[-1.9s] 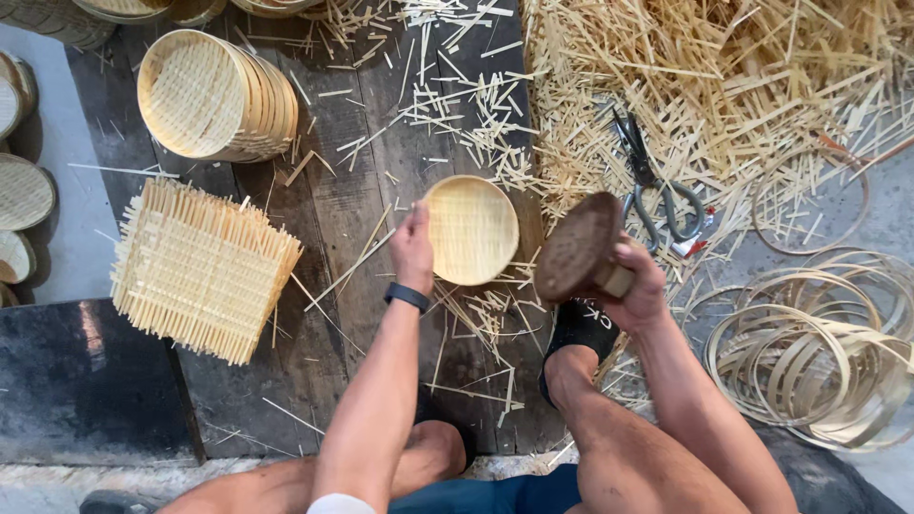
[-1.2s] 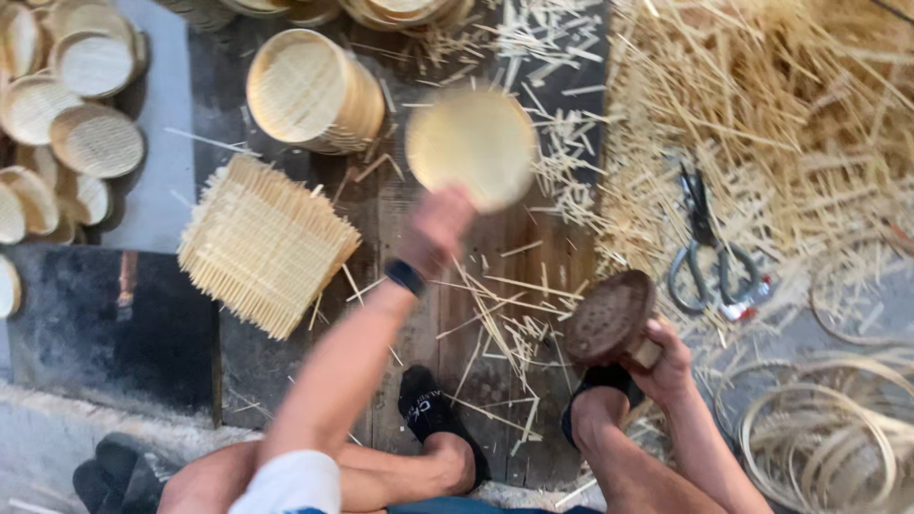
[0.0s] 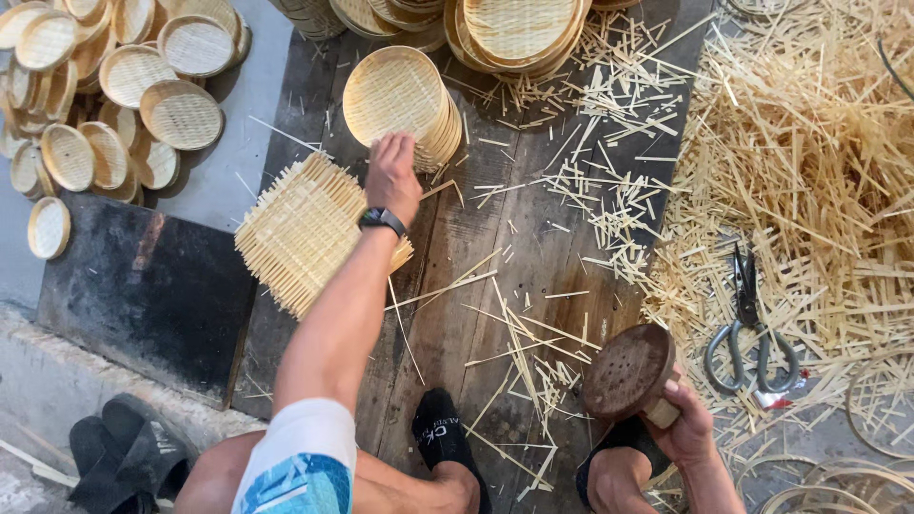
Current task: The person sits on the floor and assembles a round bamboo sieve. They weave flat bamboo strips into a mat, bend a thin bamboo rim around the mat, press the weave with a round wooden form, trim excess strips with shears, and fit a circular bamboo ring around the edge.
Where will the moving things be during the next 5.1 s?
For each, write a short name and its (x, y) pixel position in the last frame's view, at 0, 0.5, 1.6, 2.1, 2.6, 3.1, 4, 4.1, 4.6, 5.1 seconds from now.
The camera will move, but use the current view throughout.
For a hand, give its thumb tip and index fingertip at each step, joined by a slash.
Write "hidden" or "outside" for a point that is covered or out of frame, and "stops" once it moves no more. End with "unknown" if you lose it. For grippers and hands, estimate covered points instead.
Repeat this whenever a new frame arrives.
round woven bamboo tray: (393, 96) (388, 114) stops
round wooden form: (630, 373) (590, 320) (574, 318) (574, 318) (574, 318) hidden hidden hidden hidden hidden
woven bamboo mat: (310, 233) (310, 233) (310, 233) (322, 223) (320, 210) (581, 323) (544, 327) (543, 326) (582, 334) (582, 334)
thin bamboo ring: (885, 405) (885, 405) (885, 405) (885, 405) (885, 405) (885, 405) (885, 405) (913, 430) (741, 390) (642, 418)
left hand: (404, 165)/(412, 137) (567, 300)/(555, 279) (417, 157)/(421, 130) (370, 298)/(340, 241) (350, 243)/(351, 246) (558, 395)/(568, 354) (517, 325)/(491, 291) (516, 322)/(481, 284) (643, 298)/(659, 316) (604, 339)/(583, 368)
right hand: (671, 381)/(648, 354) (657, 319)/(630, 317) (649, 355)/(647, 347) (645, 375)/(637, 368) (643, 364)/(631, 366) (625, 337)/(630, 325) (823, 383)/(881, 393) (837, 418)/(875, 424) (893, 466)/(870, 450) (699, 342)/(712, 397)

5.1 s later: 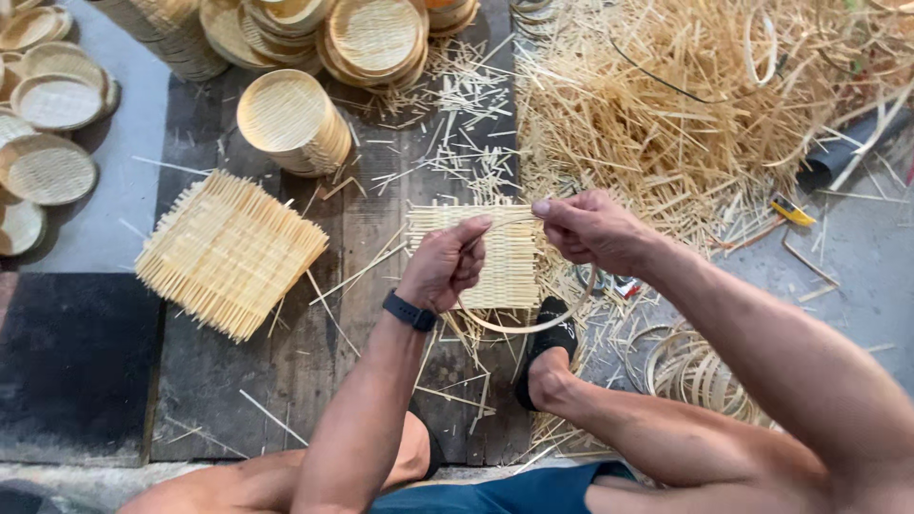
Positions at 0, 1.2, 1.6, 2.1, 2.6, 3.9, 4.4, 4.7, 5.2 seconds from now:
thin bamboo ring: (520, 271) (488, 260) (475, 260) (473, 263) (475, 267) stops
left hand: (481, 223)/(473, 250) (430, 218)/(440, 234) (435, 244)/(431, 241) (437, 255)/(428, 251) (439, 256)/(433, 252) (483, 236)/(483, 231) (477, 227)/(475, 237) (478, 226)/(477, 234) (468, 301)/(476, 290)
right hand: (537, 205)/(555, 240) (535, 203)/(529, 230) (512, 246)/(515, 238) (512, 249)/(515, 238) (512, 254)/(517, 246) (458, 311)/(455, 269) (482, 226)/(483, 235) (484, 217)/(481, 231) (615, 291)/(628, 274)

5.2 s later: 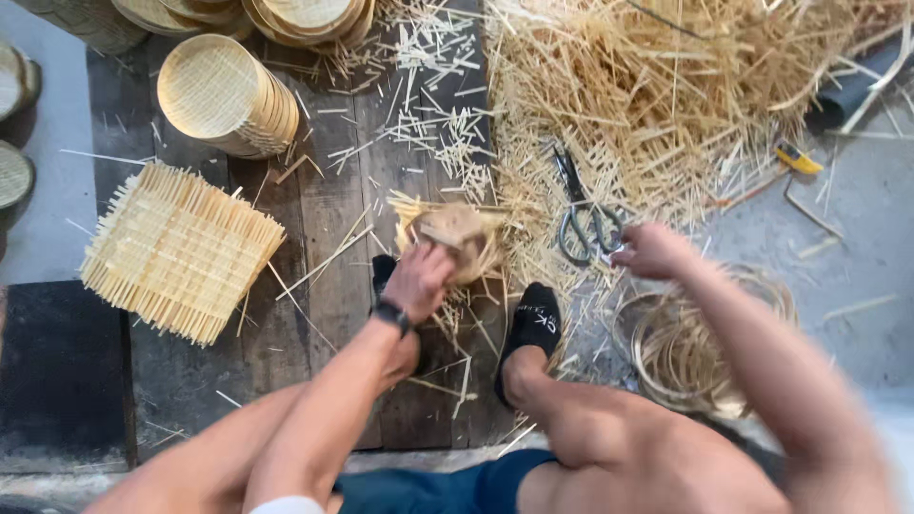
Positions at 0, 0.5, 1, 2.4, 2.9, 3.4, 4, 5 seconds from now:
round wooden form: (451, 236) (439, 237) (446, 239) (457, 223) (469, 229) (473, 233) (462, 230) (451, 227)
woven bamboo mat: (451, 248) (439, 252) (440, 254) (453, 234) (467, 240) (469, 242) (459, 242) (449, 241)
metal shears: (580, 204) (581, 213) (584, 300) (534, 252) (543, 240) (541, 230) (533, 231) (526, 230)
left hand: (443, 279)/(450, 268) (475, 270)/(441, 225) (473, 269)/(447, 231) (477, 264)/(459, 218) (487, 269)/(452, 212) (469, 281)/(475, 213) (472, 269)/(450, 215) (475, 266)/(437, 219)
right hand: (601, 258)/(616, 237) (577, 252)/(605, 227) (582, 324)/(593, 320) (522, 283)/(542, 292) (562, 251)/(574, 240) (543, 249)/(570, 229) (545, 243)/(564, 231) (538, 246)/(563, 224)

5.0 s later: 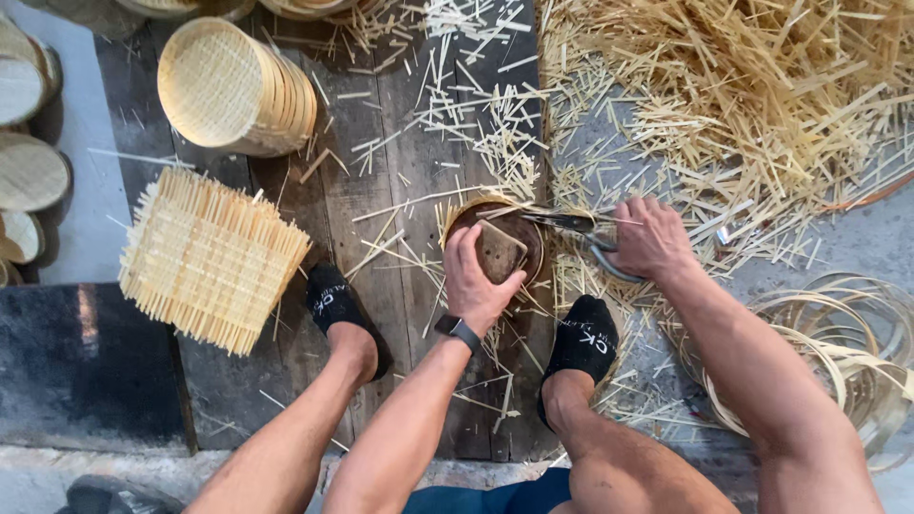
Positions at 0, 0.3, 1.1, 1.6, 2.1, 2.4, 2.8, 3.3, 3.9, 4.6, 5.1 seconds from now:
round wooden form: (494, 246) (498, 249) (494, 253) (498, 259) (515, 277) (515, 277) (515, 277) (515, 279) (514, 259) (526, 270) (577, 268)
woven bamboo mat: (493, 244) (496, 246) (493, 254) (495, 259) (503, 266) (512, 278) (514, 279) (508, 276) (511, 258) (507, 249) (466, 254)
thin bamboo ring: (493, 244) (496, 246) (493, 254) (495, 259) (503, 266) (512, 278) (514, 279) (508, 276) (511, 258) (510, 249) (466, 254)
metal shears: (586, 228) (579, 226) (564, 225) (581, 224) (653, 191) stops
left hand: (522, 275)/(478, 223) (504, 284)/(492, 226) (510, 278)/(484, 222) (491, 291)/(509, 238) (493, 223)/(477, 212) (511, 228)/(504, 223) (513, 230)/(504, 226) (468, 259)/(462, 255) (495, 291)/(498, 290) (481, 254)/(493, 234) (424, 215)/(426, 216)
right hand: (598, 243)/(631, 215) (605, 237)/(624, 235) (587, 233)/(609, 217) (604, 232)/(620, 224) (607, 238)/(615, 229) (543, 253)/(545, 255) (543, 251)/(552, 255) (543, 271)/(545, 272) (540, 278)/(538, 286) (529, 259)/(523, 266) (618, 265)/(579, 268)

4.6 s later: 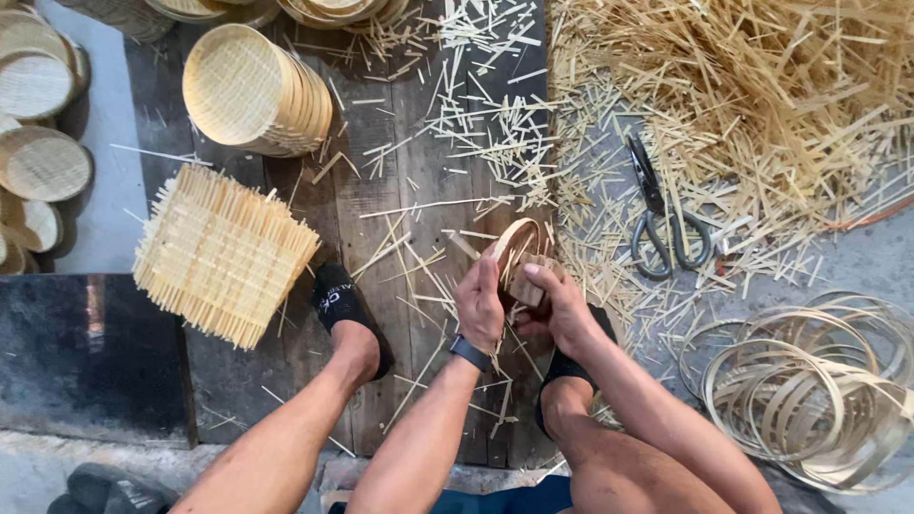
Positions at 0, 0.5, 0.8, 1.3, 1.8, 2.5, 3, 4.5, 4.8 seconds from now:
round wooden form: (528, 276) (579, 276) (563, 297) (559, 298) (559, 290) (564, 286) (506, 244) (498, 249) (498, 249)
woven bamboo mat: (511, 257) (471, 261) (472, 262) (462, 245) (339, 83) (234, 67) (234, 85) stops
thin bamboo ring: (514, 257) (471, 261) (472, 262) (462, 245) (339, 83) (234, 67) (234, 85) stops
woven bamboo mat: (224, 254) (224, 254) (224, 254) (224, 254) (224, 254) (224, 254) (224, 254) (262, 250) outside
woven bamboo mat: hidden hidden hidden hidden hidden hidden hidden (230, 303) (256, 276)
left hand: (485, 260)/(498, 242) (432, 222)/(434, 223) (434, 223)/(430, 220) (503, 276)/(501, 258) (343, 164)/(355, 139) (272, 115)/(276, 105) (475, 226)/(491, 227) (360, 289)/(337, 254) (37, 373)/outside
right hand: (532, 268)/(526, 275) (620, 277)/(581, 279) (600, 300)/(567, 302) (594, 303)/(559, 305) (606, 287)/(568, 287) (614, 286)/(576, 287) (561, 238)/(534, 226) (604, 234)/(573, 237) (612, 242)/(580, 248)

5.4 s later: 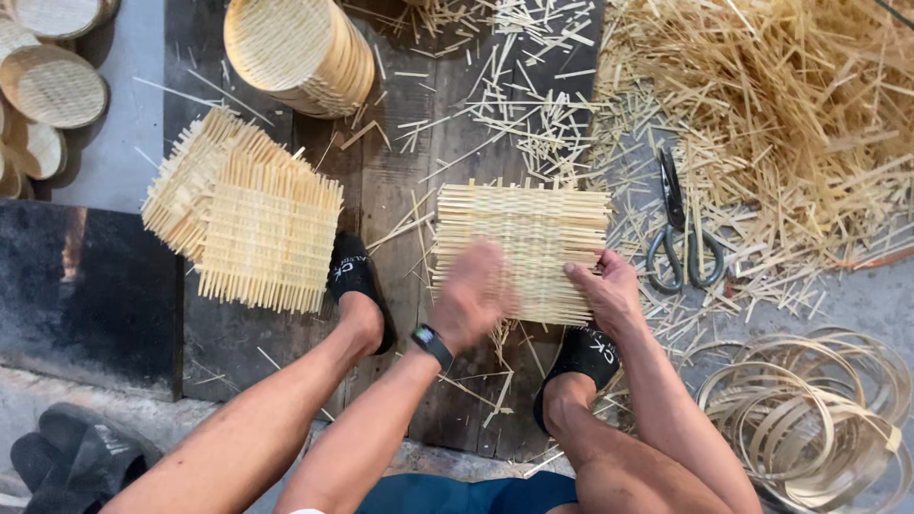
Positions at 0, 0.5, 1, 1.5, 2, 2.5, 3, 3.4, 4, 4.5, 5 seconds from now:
woven bamboo mat: (521, 253) (522, 261) (533, 279) stops
bunch of bamboo rings: (804, 421) (804, 421) (804, 421) (873, 403) (891, 390) stops
thin bamboo ring: hidden hidden hidden hidden (821, 387) (837, 388) (601, 393) (515, 377) (542, 271) (556, 299) (572, 284)
left hand: (506, 295)/(495, 255) (464, 261)/(461, 249) (413, 255)/(366, 227) (377, 246)/(332, 228) (368, 228)/(319, 211) (572, 326)/(574, 294) (550, 289)/(538, 318) (466, 228)/(493, 269) (474, 192)/(491, 218) (524, 216)/(514, 241) (534, 212)/(559, 235)
right hand: (566, 267)/(572, 251) (566, 284)/(571, 270) (648, 466)/(650, 463) (808, 404)/(799, 391) (803, 429)/(815, 435) (803, 399)/(797, 389) (596, 316)/(609, 314) (466, 322)/(477, 255) (641, 213)/(600, 230) (620, 222)/(599, 253) (627, 218)/(586, 243)

